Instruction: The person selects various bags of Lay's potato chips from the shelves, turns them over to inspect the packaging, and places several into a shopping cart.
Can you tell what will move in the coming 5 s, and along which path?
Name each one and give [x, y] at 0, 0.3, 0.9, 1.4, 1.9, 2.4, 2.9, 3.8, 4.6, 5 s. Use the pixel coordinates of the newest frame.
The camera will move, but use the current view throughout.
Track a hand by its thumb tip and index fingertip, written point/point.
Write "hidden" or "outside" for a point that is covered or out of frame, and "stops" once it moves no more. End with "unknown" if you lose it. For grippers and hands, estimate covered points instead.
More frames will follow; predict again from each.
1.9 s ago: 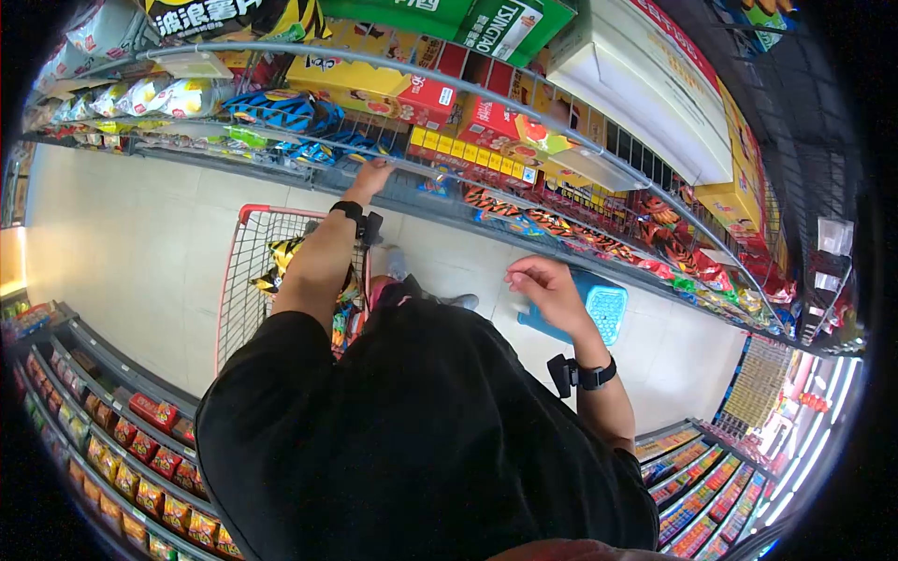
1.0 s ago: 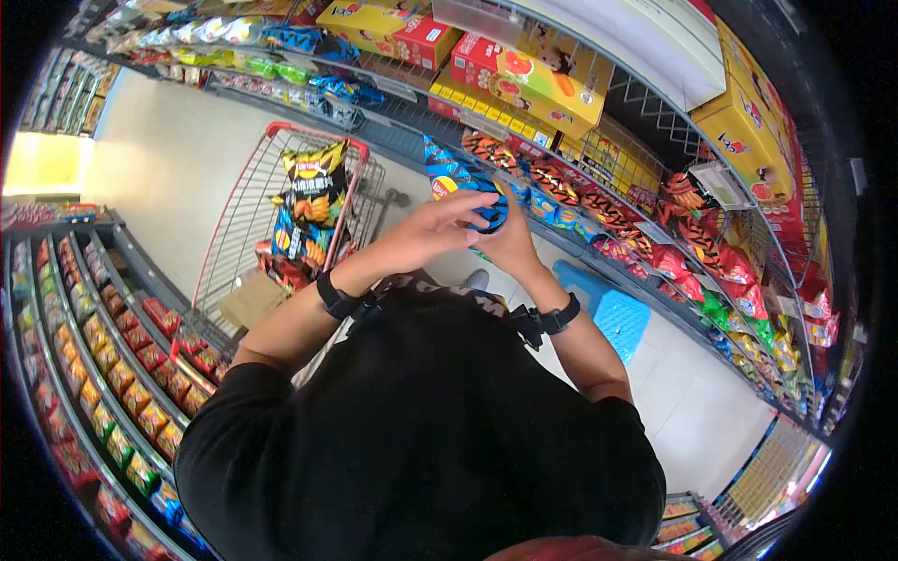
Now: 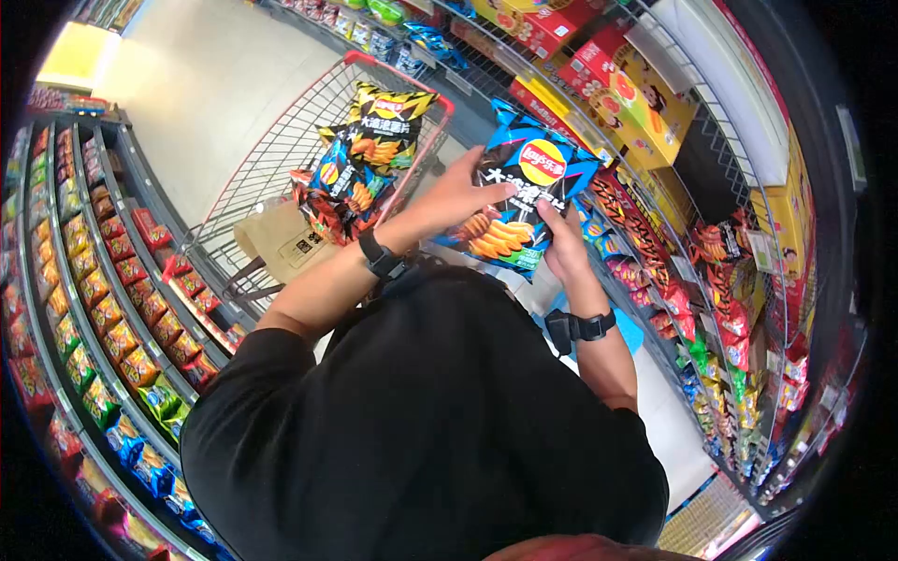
blue Lay's chip bag: [522, 189] [550, 173] [507, 177] [489, 178] [341, 156] [318, 154] stops
orange Lay's chip bag: [564, 150] [564, 150] [564, 150] [564, 150] [564, 150] [564, 150] [564, 150] [555, 139] [467, 154] [484, 185]
left hand: [510, 186]/[500, 152] [502, 196]/[504, 158] [490, 163]/[502, 154] [463, 154]/[480, 161] [316, 146]/[320, 147] [317, 154]/[322, 155] [413, 190]/[416, 186] [442, 163]/[444, 157] [432, 182]/[442, 120] [463, 180]/[475, 151]
right hand: [540, 202]/[546, 181] [544, 189]/[558, 171] [538, 207]/[533, 184] [511, 186]/[498, 184] [474, 185]/[467, 180] [498, 191]/[494, 186] [571, 180]/[578, 177] [565, 172]/[568, 160] [523, 135]/[524, 144] [546, 170]/[554, 136]

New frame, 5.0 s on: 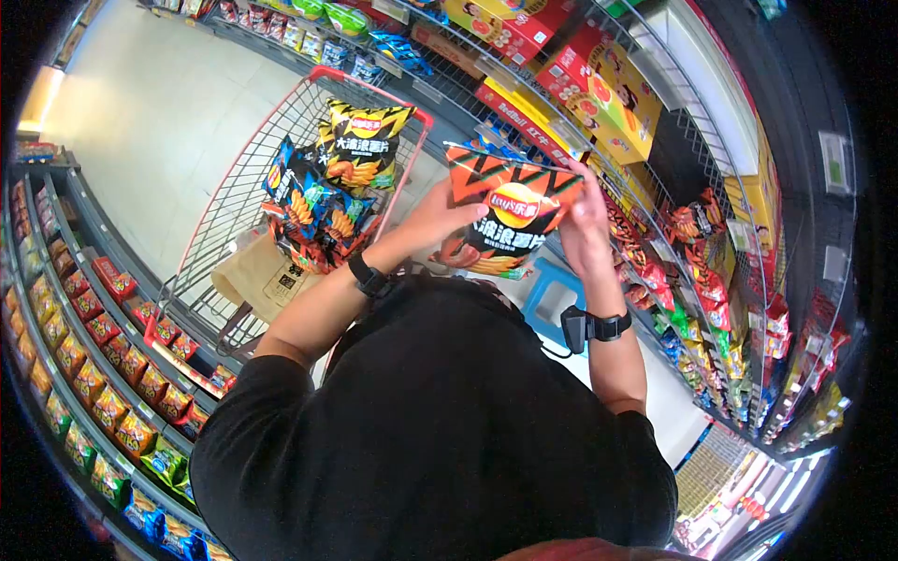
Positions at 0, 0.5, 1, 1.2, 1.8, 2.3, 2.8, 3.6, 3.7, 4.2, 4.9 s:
orange Lay's chip bag: [505, 213] [569, 261] [598, 270] [613, 265] [596, 302] [596, 275] [590, 261] [414, 203] [383, 203] [325, 222] [338, 251]
left hand: [487, 211]/[490, 177] [584, 278]/[570, 236] [602, 285]/[599, 244] [617, 314]/[629, 268] [616, 328]/[614, 295] [623, 304]/[611, 272] [597, 293]/[585, 255] [415, 219]/[422, 215] [374, 208]/[387, 205] [310, 251]/[306, 222] [301, 227]/[300, 214]
right hand: [578, 203]/[571, 161] [599, 271]/[595, 250] [632, 290]/[625, 268] [632, 295]/[629, 265] [644, 323]/[643, 295] [628, 309]/[615, 287] [626, 298]/[615, 278] [526, 274]/[516, 254] [515, 260]/[505, 242] [535, 16]/outside outside

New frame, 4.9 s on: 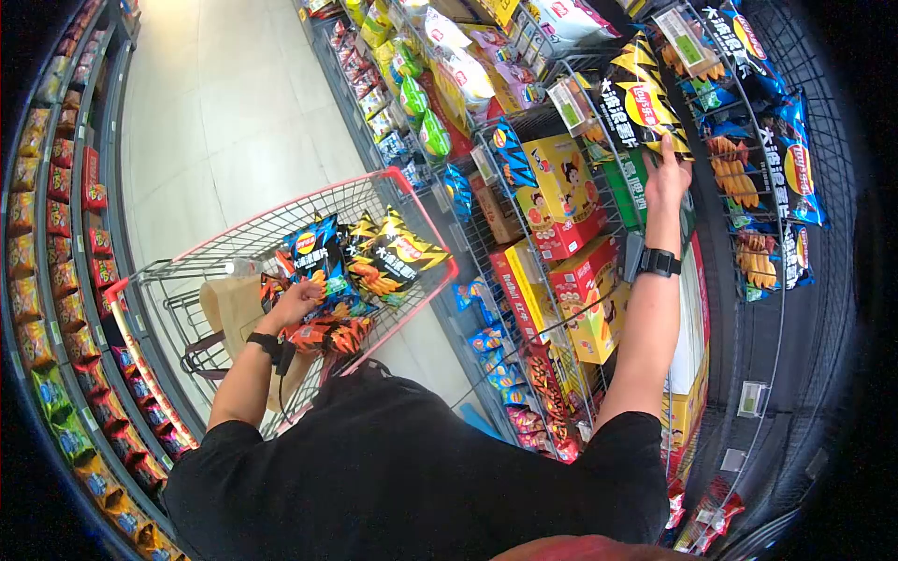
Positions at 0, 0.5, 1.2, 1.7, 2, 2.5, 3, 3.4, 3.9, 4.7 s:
yellow and black Lay's chip bag: [638, 101] [684, 207] [606, 479] [593, 510] [588, 511] [586, 491] [590, 523] [581, 524] [576, 515] [553, 492]
left hand: [315, 303]/[318, 290] [345, 305]/[352, 292] [539, 460]/[564, 414] [551, 474]/[553, 446] [541, 476]/[547, 450] [528, 478]/[545, 457] [531, 457]/[529, 427] [527, 481]/[535, 445] [545, 464]/[538, 440] [514, 435]/[501, 418]
right hand: [668, 137]/[675, 135] [719, 260]/[719, 266] [605, 449]/[602, 449] [567, 496]/[565, 463] [557, 486]/[555, 457] [567, 467]/[573, 451] [546, 512]/[576, 484] [566, 496]/[568, 464] [565, 478]/[559, 451] [536, 451]/[528, 432]

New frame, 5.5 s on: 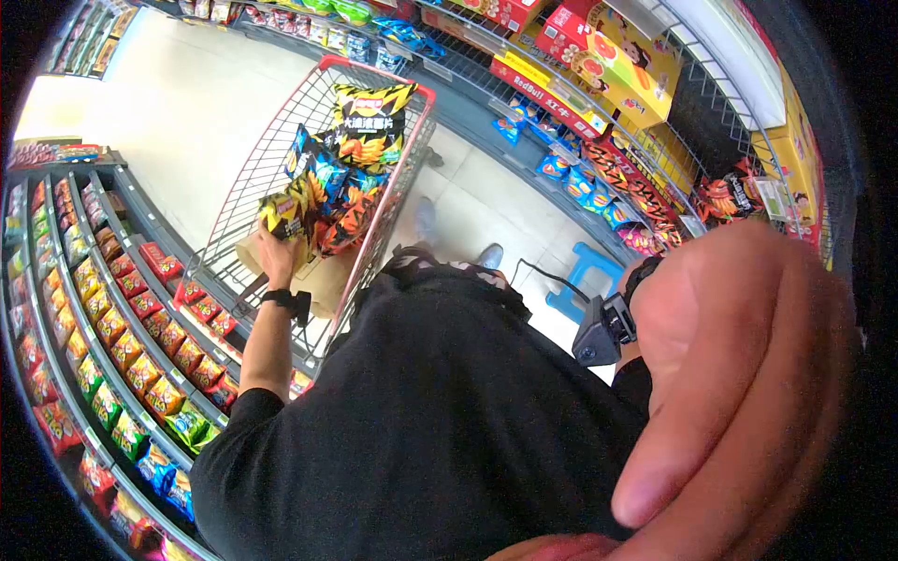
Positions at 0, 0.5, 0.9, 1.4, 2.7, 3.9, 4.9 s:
yellow and black Lay's chip bag: [289, 212] [269, 228] stops
blue Lay's chip bag: outside outside outside outside outside [467, 148] [412, 151]
left hand: [298, 239]/[261, 218] [266, 134]/[249, 125] [393, 6]/outside outside outside [457, 162]/[437, 127] [358, 136]/[381, 131]
right hand: [627, 535]/[606, 559] [351, 177]/[258, 169] [478, 133]/[466, 118] [535, 159]/[528, 146] [537, 168]/[530, 157] [488, 146]/[488, 128] [410, 147]/[412, 138]

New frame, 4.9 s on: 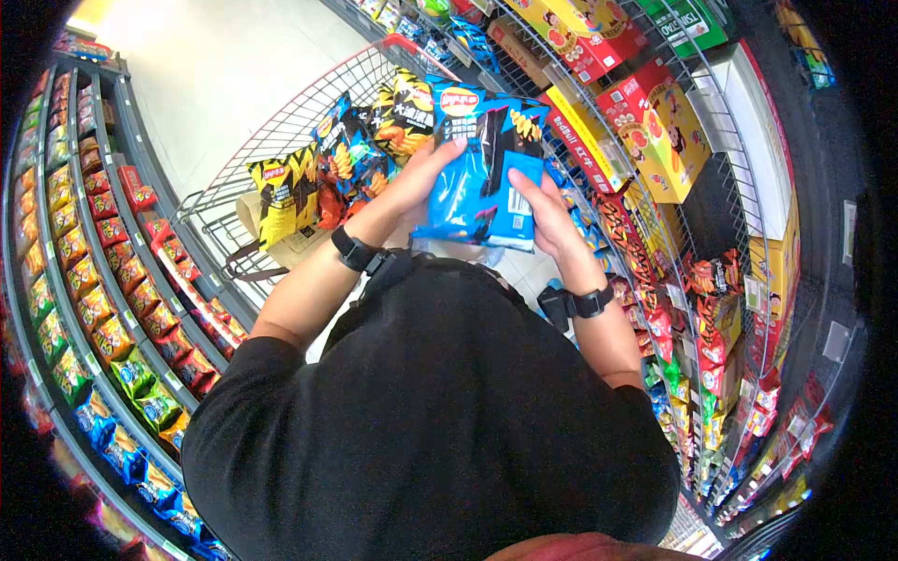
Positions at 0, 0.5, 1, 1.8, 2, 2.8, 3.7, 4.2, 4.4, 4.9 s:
blue Lay's chip bag: [484, 168] [472, 168] [333, 123] [355, 161] stops
orange Lay's chip bag: [615, 220] [615, 220] [615, 220] [615, 220] [615, 220] [613, 208] [486, 193] [493, 163] [454, 143] [462, 193]
left hand: [464, 143]/[475, 143] [458, 169]/[456, 153] [336, 148]/[312, 119] [533, 246]/[542, 239] [538, 259]/[540, 251] [520, 261]/[524, 250] [476, 199]/[481, 164] [452, 196]/[454, 172] [460, 196]/[439, 130] [443, 185]/[450, 153]
right hand: [512, 173]/[502, 161] [495, 166]/[485, 163] [524, 205]/[517, 197] [603, 269]/[616, 258] [613, 267]/[625, 253] [615, 236]/[624, 219] [512, 201]/[511, 173] [504, 166]/[520, 145] [479, 179]/[499, 137] [496, 187]/[504, 153]

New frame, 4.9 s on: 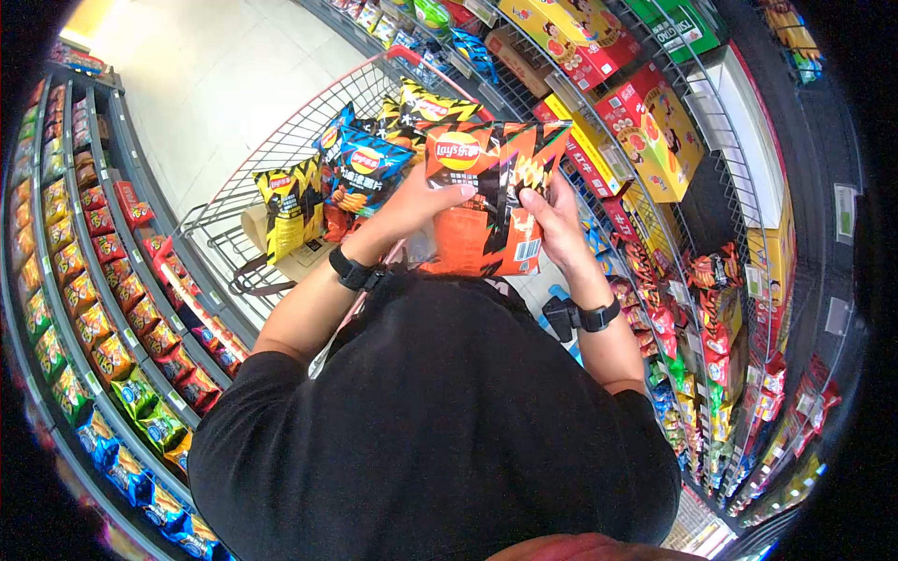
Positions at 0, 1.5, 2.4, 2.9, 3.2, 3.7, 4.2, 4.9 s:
orange Lay's chip bag: [488, 196] [410, 165] [336, 271] [352, 257] stops
left hand: [470, 190]/[472, 159] [406, 178]/[409, 162] [310, 250]/[314, 253] [329, 233]/[331, 234] [316, 214]/[311, 222] [510, 259]/[516, 248] [520, 293]/[519, 281] [541, 259]/[542, 247]
right hand: [522, 190]/[524, 158] [451, 178]/[468, 141] [448, 211]/[442, 206] [533, 232]/[525, 229] [592, 252]/[582, 248] [643, 286]/[646, 278] [635, 274]/[644, 265] [647, 269]/[652, 263]

